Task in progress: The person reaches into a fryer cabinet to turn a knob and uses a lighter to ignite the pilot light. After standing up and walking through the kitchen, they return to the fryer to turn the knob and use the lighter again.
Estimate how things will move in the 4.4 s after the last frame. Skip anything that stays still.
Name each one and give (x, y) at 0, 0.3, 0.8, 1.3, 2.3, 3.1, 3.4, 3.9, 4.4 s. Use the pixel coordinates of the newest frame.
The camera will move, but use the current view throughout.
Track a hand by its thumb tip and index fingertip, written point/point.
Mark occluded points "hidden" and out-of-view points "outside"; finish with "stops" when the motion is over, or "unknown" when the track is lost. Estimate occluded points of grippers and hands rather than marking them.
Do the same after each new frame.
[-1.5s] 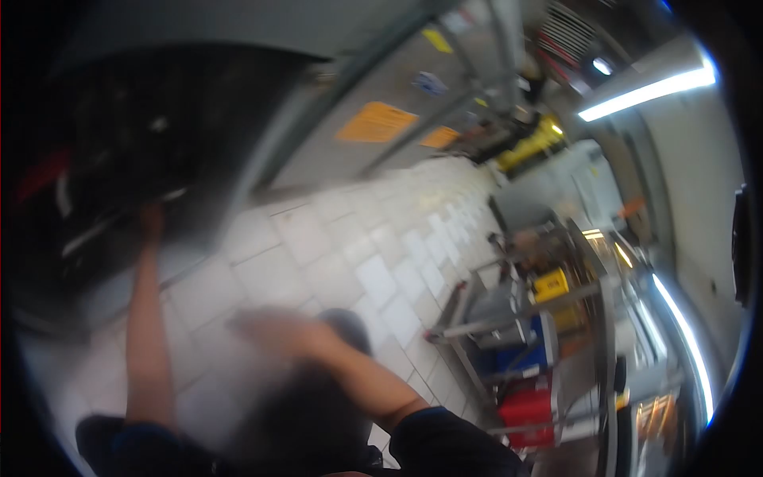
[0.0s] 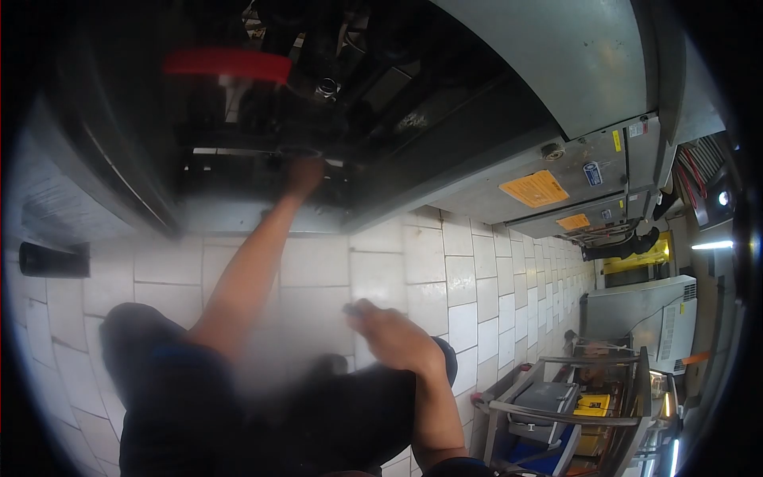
small black lighter: (353, 310) (352, 310) (351, 310) (349, 317) (371, 416) (427, 443) (430, 448) (434, 451) (435, 453)
left hand: (318, 159)/(319, 160) (320, 157)/(319, 156) (320, 157)/(319, 158) (318, 159)/(319, 160) (332, 150)/(329, 137) (322, 146)/(316, 136) (324, 143)/(321, 135) (323, 148)/(316, 146) (322, 147)/(316, 142)
right hand: (360, 320)/(358, 313) (360, 320)/(357, 312) (358, 320)/(356, 312) (361, 329)/(354, 319) (380, 427)/(383, 415) (439, 450)/(441, 438) (441, 456)/(444, 445) (445, 460)/(448, 449) (447, 461)/(449, 450)

